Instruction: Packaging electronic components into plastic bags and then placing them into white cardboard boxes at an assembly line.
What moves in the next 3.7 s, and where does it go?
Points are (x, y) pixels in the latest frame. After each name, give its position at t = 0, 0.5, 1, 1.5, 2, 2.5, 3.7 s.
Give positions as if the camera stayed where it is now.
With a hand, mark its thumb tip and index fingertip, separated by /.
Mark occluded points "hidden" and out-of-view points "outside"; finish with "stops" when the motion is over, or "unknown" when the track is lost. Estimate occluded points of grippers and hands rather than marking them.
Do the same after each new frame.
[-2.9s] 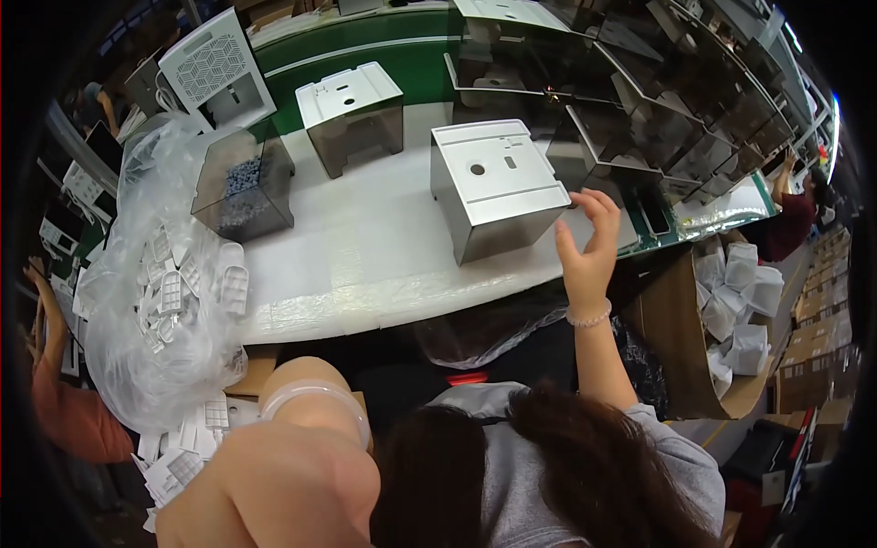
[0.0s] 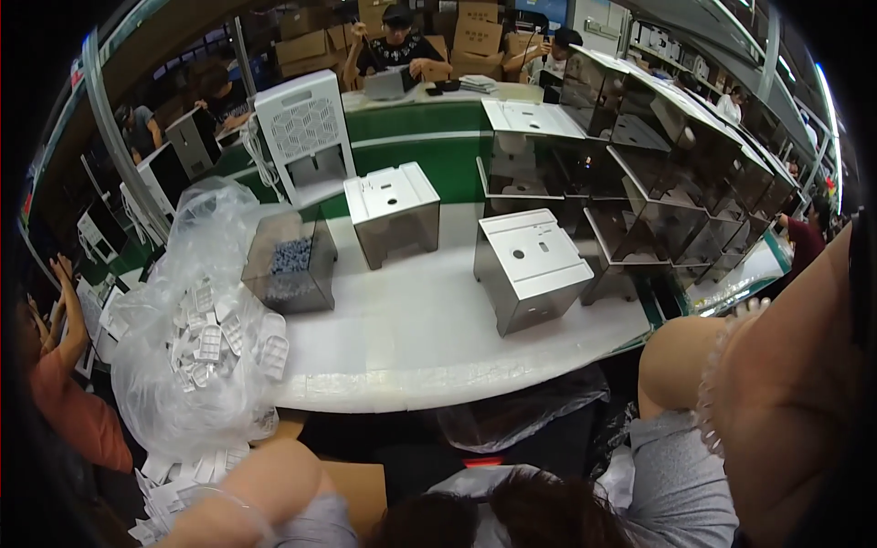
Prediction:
smoky tank with white lid: (393, 212) (393, 212) (393, 212) (408, 205) (386, 189) (382, 188) (440, 143)
right hand: (732, 276)/(789, 191) (697, 246)/(763, 154) (441, 242)/(475, 180) (427, 235)/(462, 190) (402, 214)/(437, 168) (412, 176)/(442, 163) (258, 277)/(307, 273)

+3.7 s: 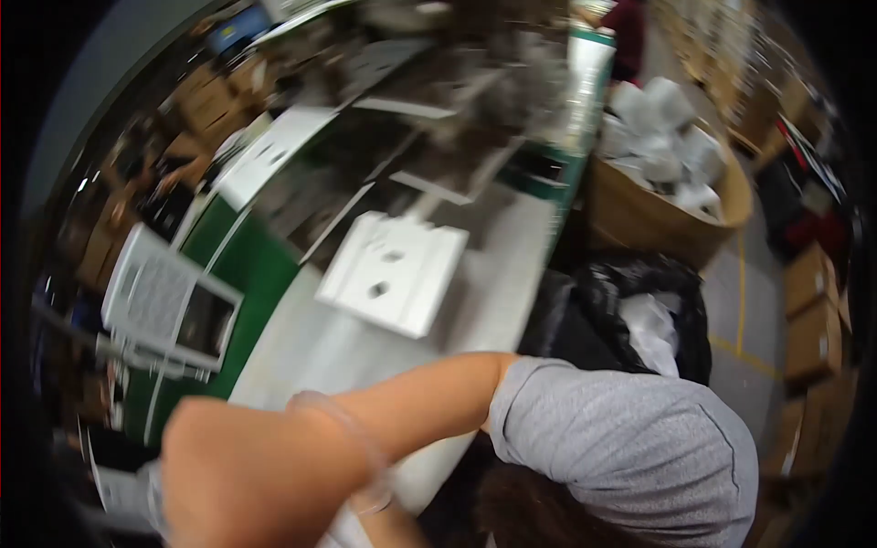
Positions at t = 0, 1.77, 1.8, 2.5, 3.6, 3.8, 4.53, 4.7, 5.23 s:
smoky tank with white lid: (393, 277) (208, 384) (208, 377) (241, 354) stops
smoky transparent tank: hidden (700, 210) (699, 206) (389, 327) (328, 310) (358, 330) (354, 284) stops
white plastic bag: hidden (700, 211) (698, 207) (386, 325) (289, 277) (295, 279) (412, 356) (464, 322) (627, 358)
left hand: (321, 416)/(298, 396) (213, 409)/(181, 426) (217, 402)/(184, 421) (367, 372)/(316, 341) (171, 276)/(185, 291) (159, 263)/(179, 282) (404, 367)/(385, 359) (497, 378)/(491, 339) (389, 427)/(401, 418)
right hand: (219, 526)/(233, 500) (728, 199)/(719, 194) (729, 196)/(720, 191) (395, 233)/(379, 242) (256, 120)/(261, 118) (236, 94)/(244, 97) (459, 367)/(425, 308) (518, 343)/(501, 311) (586, 322)/(582, 321)

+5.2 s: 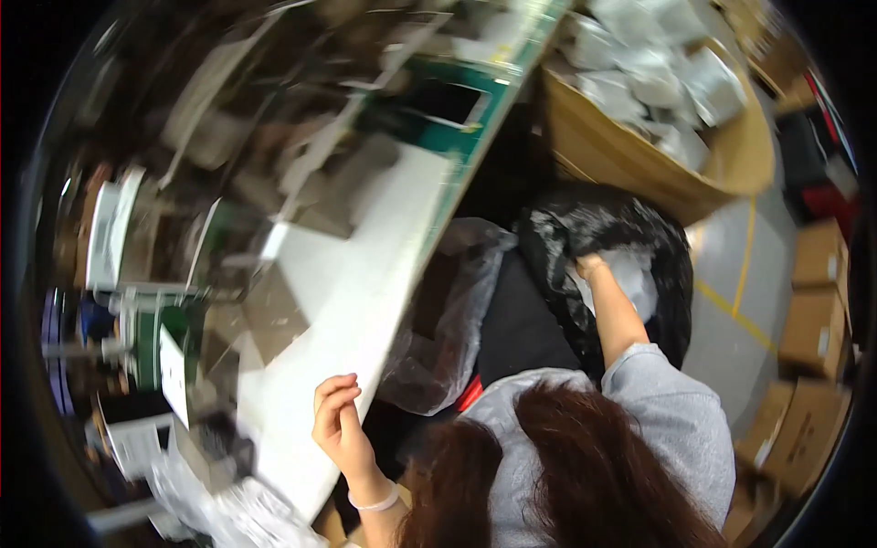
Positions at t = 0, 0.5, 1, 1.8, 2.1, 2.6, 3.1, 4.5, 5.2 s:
smoky transparent tank: (260, 315) (270, 318) (344, 266) (360, 247) (331, 287) stops
white plastic bag: (614, 281) (634, 267) hidden hidden hidden hidden hidden hidden hidden
white plastic tank lid: hidden hidden hidden hidden hidden hidden hidden outside (280, 499)
left hand: (347, 402)/(355, 395) (274, 318)/(250, 281) (313, 284)/(310, 275) (254, 389)/(253, 390) (213, 397)/(216, 396) (331, 381)/(352, 368) (353, 352)/(372, 347) outside (265, 521)/(256, 522)
right hand: (568, 241)/(564, 239) (620, 247)/(616, 232) (437, 284)/(412, 214) (442, 225)/(421, 176) (419, 217)/(396, 160) (371, 282)/(353, 279) (395, 202)/(386, 198) (314, 149)/(310, 149) (432, 183)/(430, 183)

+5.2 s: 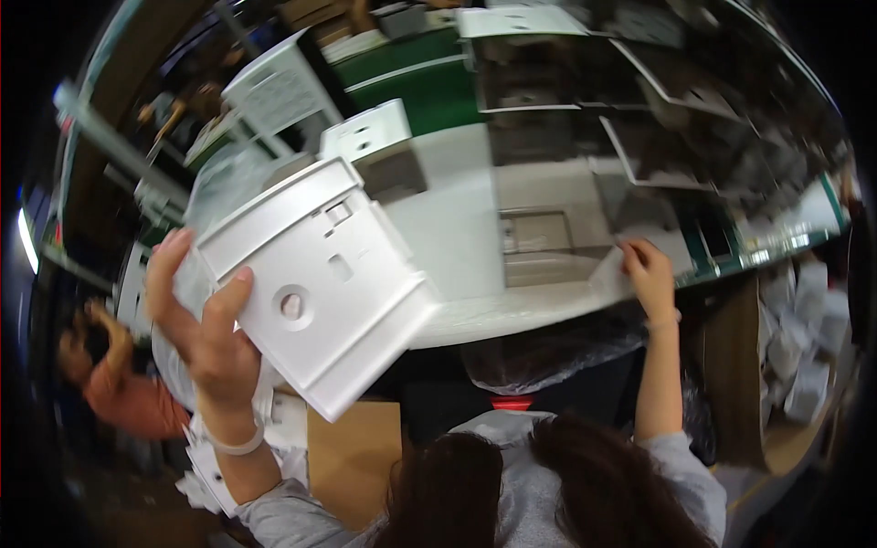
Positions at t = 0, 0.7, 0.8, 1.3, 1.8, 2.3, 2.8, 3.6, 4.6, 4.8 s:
smoky tank with white lid: (374, 151) (374, 151) (374, 151) (374, 151) (374, 151) (374, 151) (374, 151) (374, 151) (347, 147) (362, 145)
smoky transparent tank: (555, 226) (555, 226) (555, 226) (555, 226) (520, 231) (540, 205) stops
white plastic tank lid: (318, 285) (540, 177) (543, 175) (524, 187) (515, 205) (536, 174) stops
left hand: (242, 287)/(241, 275) (451, 209)/(482, 197) (447, 210)/(482, 198) (522, 281)/(552, 249) (498, 158)/(492, 164) (402, 189)/(403, 178) (366, 236)/(370, 230) (404, 201)/(352, 183) (384, 175)/(325, 160) (394, 173)/(332, 161)
right hand: (625, 247)/(622, 246) (593, 272)/(593, 266) (593, 273)/(593, 267) (598, 273)/(596, 268) (606, 262)/(605, 259) (631, 258)/(630, 256) (651, 259)/(649, 258) (649, 264)/(647, 262) (652, 290)/(649, 290) (658, 300)/(655, 299)

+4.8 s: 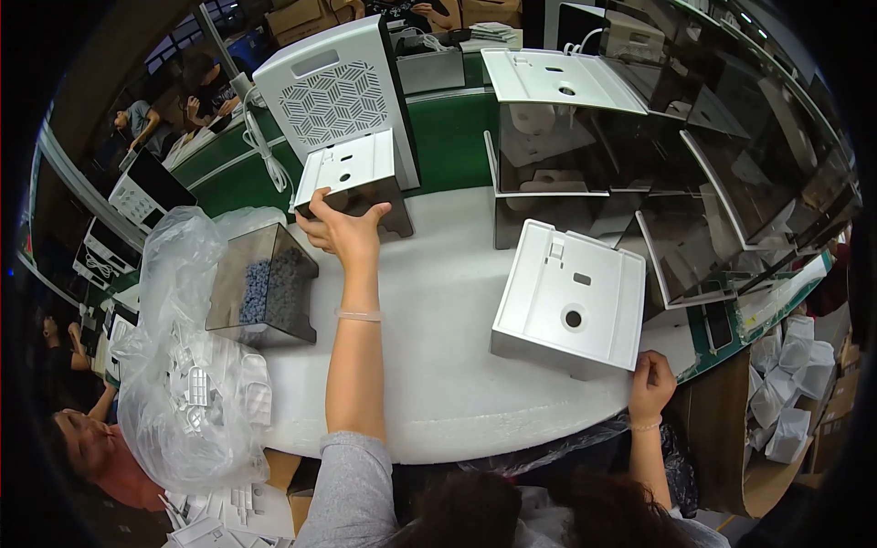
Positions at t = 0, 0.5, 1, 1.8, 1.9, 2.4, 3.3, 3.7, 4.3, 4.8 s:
smoky tank with white lid: (352, 188) (363, 164) (450, 147) (450, 147) (450, 147) (450, 147) (450, 147) (450, 147) hidden hidden
smoky transparent tank: (567, 312) (567, 312) (546, 298) (389, 263) stops
white plastic tank lid: (571, 295) (571, 295) (529, 256) (380, 239) stops
smoky transparent tank: hidden hidden hidden (715, 370) (708, 372) (724, 375) (532, 310) (529, 329) (549, 296) (546, 339)
white plastic bag: hidden hidden hidden (715, 370) (708, 372) (725, 375) (531, 299) (525, 313) (518, 204) (524, 192)
left hand: (383, 207)/(316, 189) (380, 175)/(329, 154) (467, 312)/(457, 249) (218, 261)/(189, 254) (208, 277)/(194, 271) (223, 286)/(229, 277) (470, 315)/(451, 273) (439, 296)/(432, 271) (371, 126)/(381, 139) (341, 102)/(289, 34)
right hand: (646, 358)/(643, 356) (643, 366)/(640, 365) (609, 335)/(610, 328) (717, 398)/(715, 397) (711, 396)/(707, 394) (737, 379)/(735, 374) (604, 291)/(597, 266) (605, 270)/(602, 246) (630, 104)/(624, 78) unknown

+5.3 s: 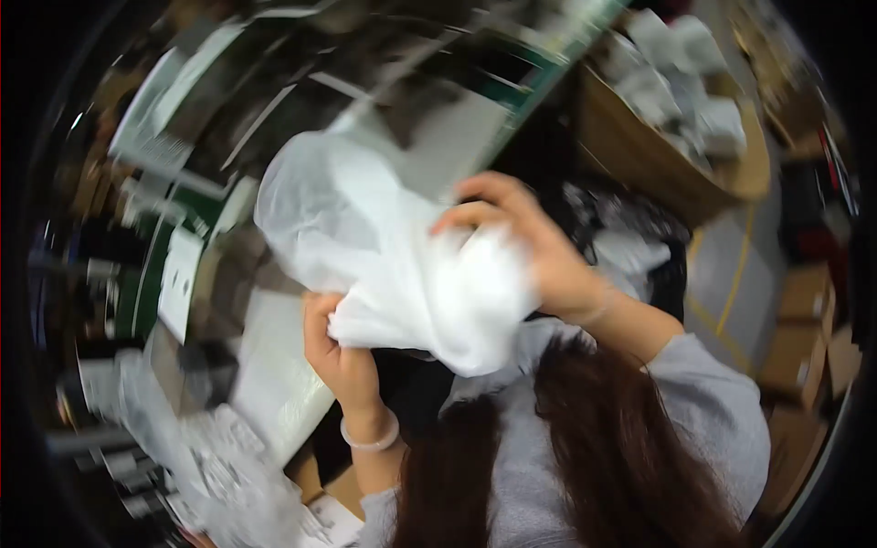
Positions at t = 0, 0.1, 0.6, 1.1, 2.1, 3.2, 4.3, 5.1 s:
smoky transparent tank: (299, 256) (299, 256) (299, 256) (299, 256) (391, 148) (389, 181) stops
white plastic bag: (397, 260) (422, 282) (602, 287) (609, 277) hidden hidden hidden hidden
left hand: (377, 301)/(342, 277) (443, 311)/(398, 274) (406, 349)/(403, 332) (312, 335)/(280, 324) (232, 326)/(232, 325) (355, 293)/(348, 290) (319, 315)/(326, 307) (338, 471)/(327, 477)
right hand: (490, 288)/(460, 207) (474, 337)/(458, 291) (606, 267)/(610, 264) (610, 257)/(609, 240) (472, 161)/(471, 99) (382, 292)/(351, 266) (439, 163)/(434, 158) (402, 127)/(395, 123)

